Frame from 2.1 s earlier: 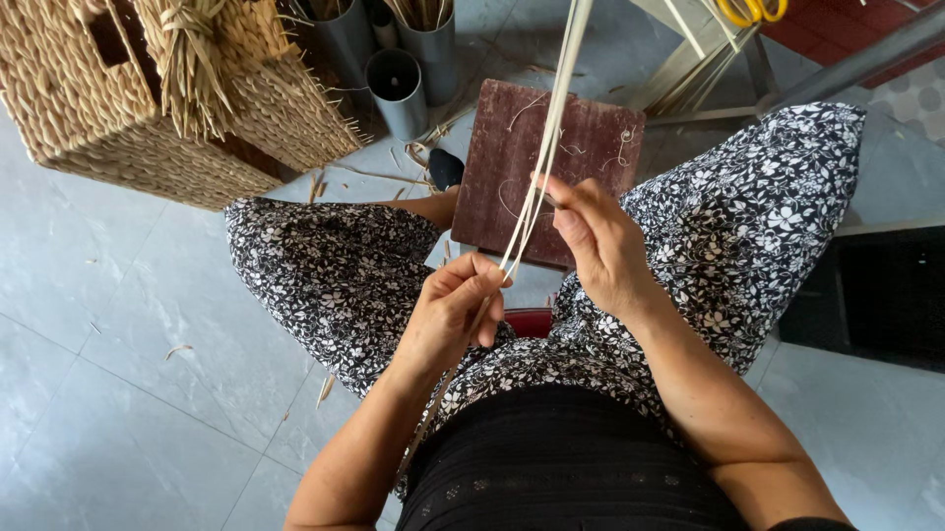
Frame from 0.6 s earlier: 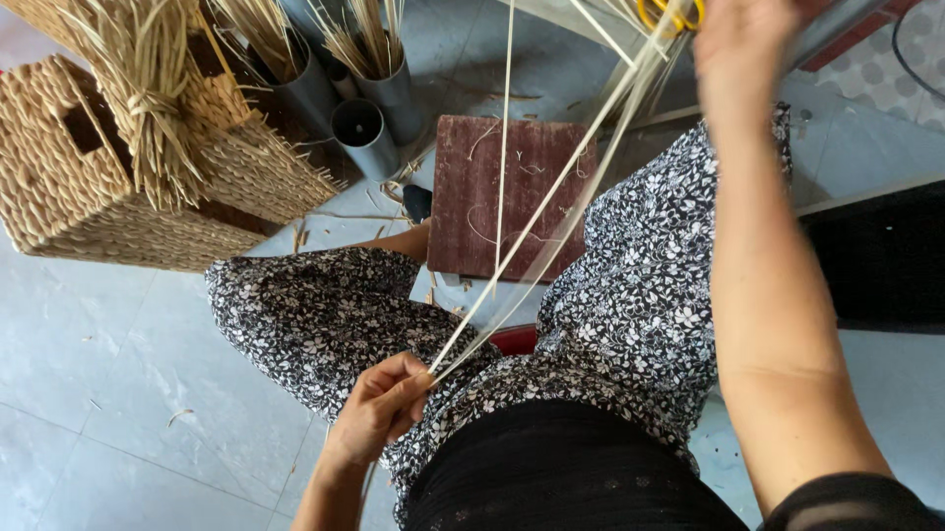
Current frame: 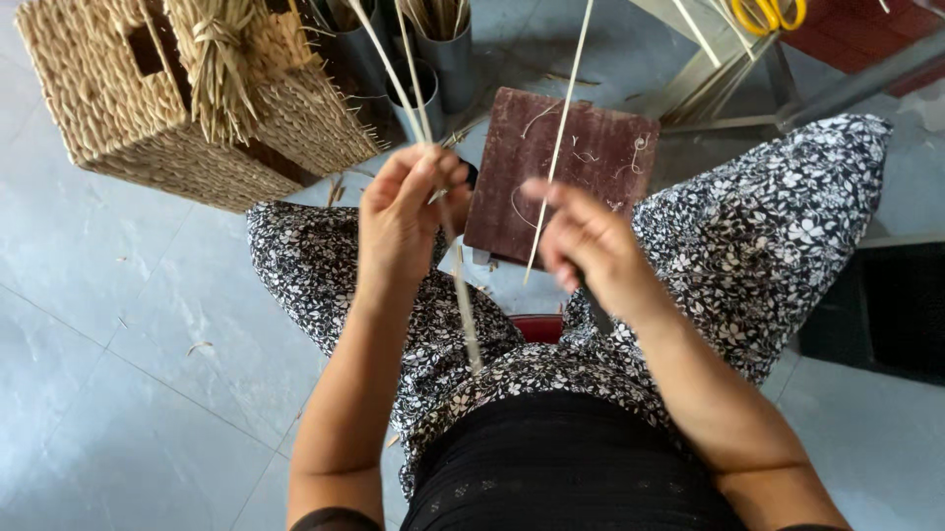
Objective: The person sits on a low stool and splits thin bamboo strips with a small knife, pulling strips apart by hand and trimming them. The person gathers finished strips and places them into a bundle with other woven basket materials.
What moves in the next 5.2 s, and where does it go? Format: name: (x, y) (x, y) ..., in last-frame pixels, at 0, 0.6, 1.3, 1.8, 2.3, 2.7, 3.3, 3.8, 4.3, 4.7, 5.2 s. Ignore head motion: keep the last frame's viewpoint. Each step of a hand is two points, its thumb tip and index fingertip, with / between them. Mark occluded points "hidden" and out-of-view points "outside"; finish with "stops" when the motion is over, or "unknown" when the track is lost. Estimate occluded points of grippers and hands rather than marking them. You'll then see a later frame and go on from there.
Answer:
small knife with black handle: (585, 289) (533, 269) (556, 298) (601, 235) (567, 279) (607, 218) (616, 210) (628, 191) (553, 241) (595, 249) (588, 242)
long pale split bamboo strip: (433, 162) (450, 147) (353, 217) (305, 175) (445, 148) (398, 153) (379, 154) (349, 140) (512, 206) (498, 268) (502, 244)
thin bamboo sliver: hidden hidden hidden hidden (488, 110) (634, 120) (645, 124) (633, 126) (757, 110) stops
left hand: (424, 161)/(435, 157) (459, 170)/(467, 163) (437, 194)/(450, 190) (279, 173)/(293, 162) (460, 159)/(458, 137) (425, 177)/(426, 162) (410, 184)/(410, 174) (393, 173)/(396, 151) (484, 255)/(501, 247) (436, 346)/(452, 351) (387, 328)/(388, 306)
right hand: (555, 222)/(528, 185) (503, 226)/(482, 182) (513, 221)/(501, 179) (587, 184)/(576, 164) (515, 203)/(515, 207) (613, 145)/(611, 154) (614, 146)/(619, 162) (619, 140)/(638, 140) (518, 219)/(502, 213) (576, 164)/(568, 182) (583, 161)/(572, 170)

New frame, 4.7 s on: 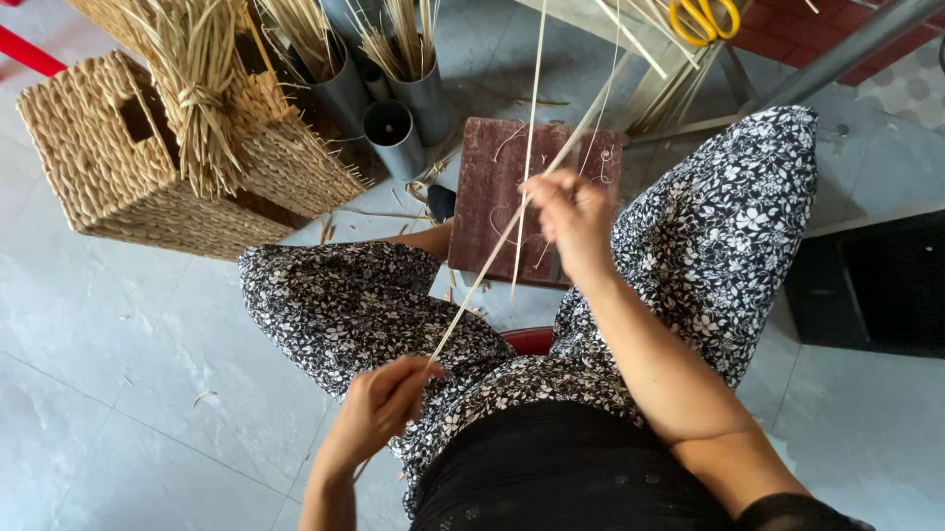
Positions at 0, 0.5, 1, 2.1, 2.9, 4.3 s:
small knife with black handle: (565, 258) (557, 252) (482, 290) hidden (611, 313) (600, 324)
long pale split bamboo strip: (475, 288) (476, 264) (448, 284) (459, 338) (536, 336) (335, 446)
left hand: (425, 370)/(441, 373) (374, 358)/(374, 337) (452, 251)/(452, 218) (492, 204)/(506, 154) (563, 286)/(576, 226) (559, 279)/(568, 243)
right hand: (536, 182)/(532, 199) (541, 178)/(533, 187) (451, 301)/(448, 301) (537, 310)/(505, 309) (627, 294)/(593, 232) (617, 306)/(580, 251)

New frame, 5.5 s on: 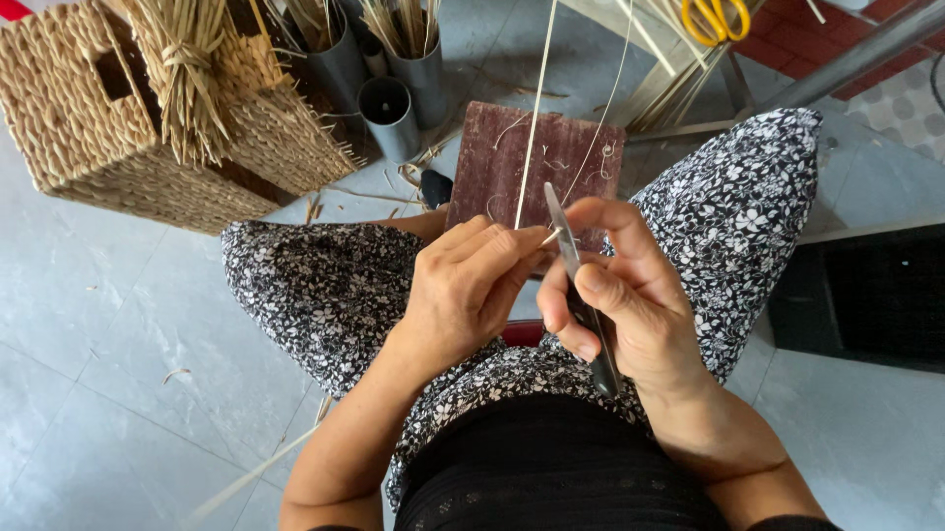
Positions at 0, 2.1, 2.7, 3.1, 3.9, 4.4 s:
small knife with black handle: (580, 289) (510, 316) (542, 267) (508, 239) (543, 247) (574, 245)
long pale split bamboo strip: (303, 440) (479, 168) (465, 157) (455, 149) (513, 206) (533, 205)
right hand: (595, 270)/(570, 218) (474, 286)/(470, 284) (515, 231)/(503, 234) (481, 214)/(469, 221) (519, 227)/(511, 231) (533, 228)/(527, 230)

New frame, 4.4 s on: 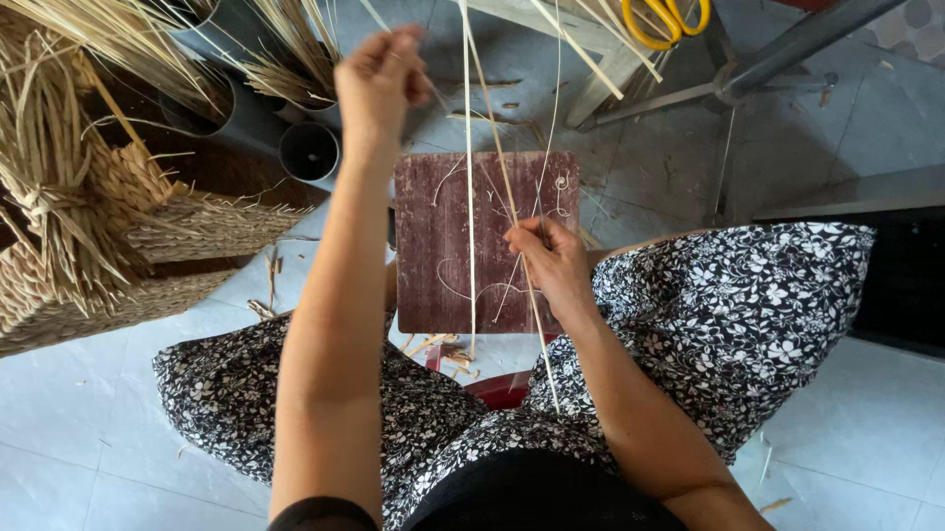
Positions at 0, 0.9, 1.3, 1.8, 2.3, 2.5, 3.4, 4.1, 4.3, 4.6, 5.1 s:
small knife with black handle: (564, 253) (646, 251) (621, 235) (490, 287) (582, 273) (573, 259) (524, 347) (521, 389) stops
long pale split bamboo strip: (511, 207) (628, 201) (585, 219) (384, 241) (310, 394) (317, 399) (295, 409) (293, 414) stops
thin bamboo sliver: (443, 103) (485, 138) (497, 131) stops
left hand: (405, 38)/(415, 34) outside (503, 220)/(534, 197) (552, 403)/(582, 370) (469, 355)/(462, 334) (476, 353)/(462, 338) (462, 340)/(447, 312) (476, 358)/(459, 330) stops
right hand: (516, 234)/(509, 236) (621, 227)/(617, 216) (582, 225)/(575, 222) (462, 292)/(449, 294) (556, 284)/(523, 250) (523, 273)/(512, 274) (529, 331)/(467, 277) (519, 365)/(472, 320) stops

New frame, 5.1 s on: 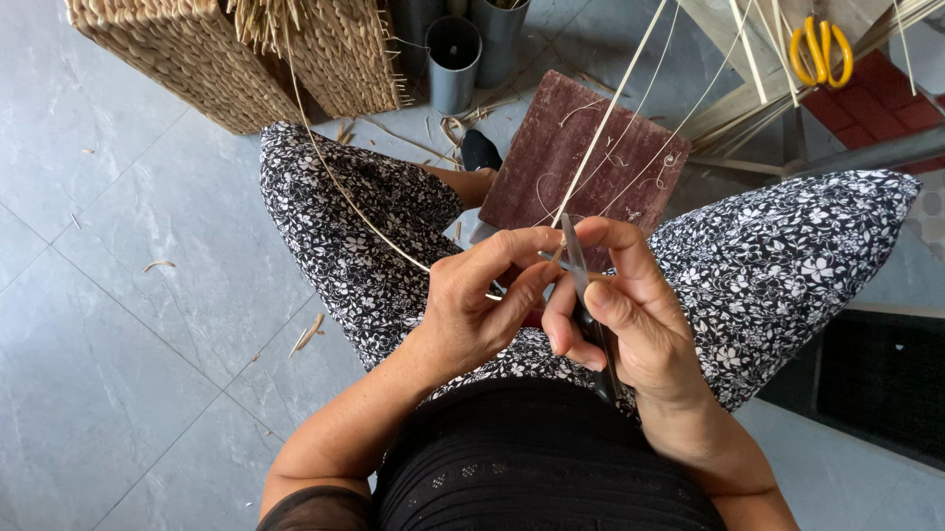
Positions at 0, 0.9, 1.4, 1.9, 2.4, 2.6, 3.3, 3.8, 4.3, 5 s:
small knife with black handle: (588, 302) (586, 303) (581, 303) (591, 299) (584, 293) (556, 293) (537, 232) (635, 127) (737, 56) (860, 67)
long pale split bamboo strip: (381, 236) (379, 233) (380, 234) (382, 230) (380, 216) (552, 176) (537, 177) (440, 247) (401, 141) (531, 114)
left hand: (552, 268)/(558, 232) (548, 257)/(552, 226) (547, 255)/(553, 229) (559, 254)/(557, 236) (549, 247)/(546, 207) (547, 286)/(555, 248) (539, 386)/(538, 378) outside outside (145, 162)/(127, 149)
right hand: (600, 281)/(573, 232) (599, 281)/(567, 234) (592, 282)/(567, 239) (607, 275)/(579, 227) (592, 271)/(563, 232) (585, 312)/(556, 258) (547, 243)/(526, 213) (627, 122)/(629, 94) (736, 69)/(752, 35) (859, 84)/(884, 53)

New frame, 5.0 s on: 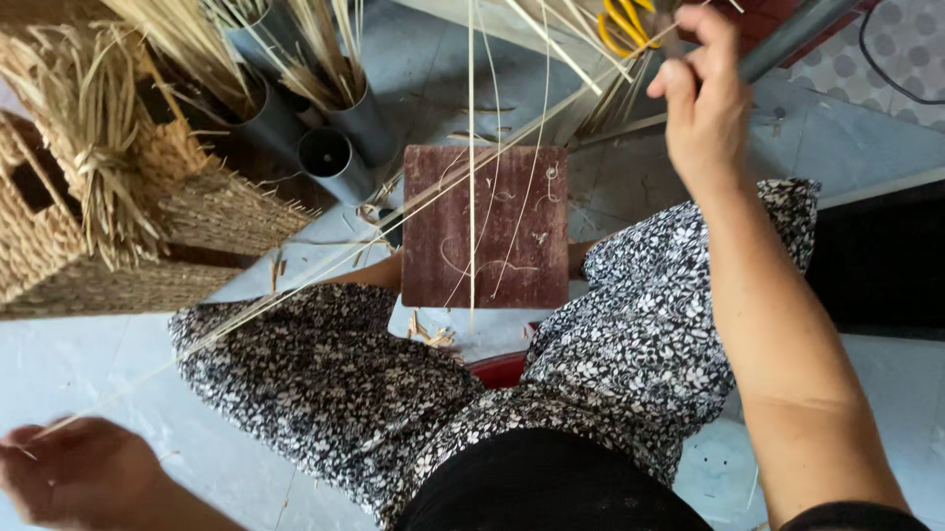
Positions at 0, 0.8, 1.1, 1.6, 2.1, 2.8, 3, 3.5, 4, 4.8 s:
small knife with black handle: (672, 47) (562, 149) (567, 148) (694, 70) (669, 119) (780, 100) (752, 86) (727, 87) (701, 94) (656, 111)
long pale split bamboo strip: (376, 236) (397, 218) (423, 204) (431, 217) (476, 203) (487, 100) (504, 92) (529, 82) (523, 113) (515, 123)
left hand: (37, 446)/(14, 443) (535, 181)/(516, 127) (516, 170)/(522, 159) (501, 185)/(516, 185) (526, 218)/(539, 206) (485, 119)/(498, 114) (501, 101)/(508, 94) (533, 131)/(516, 103) (544, 149)/(537, 151) (467, 170)/(458, 166)
right hand: (681, 62)/(686, 27) (539, 151)/(574, 88) (548, 153)/(568, 86) (673, 62)/(666, 42) (640, 90)/(637, 98) (796, 42)/(784, 39) (745, 44)/(731, 43) (706, 63)/(693, 63) (676, 74)/(663, 75) (628, 91)/(613, 88)

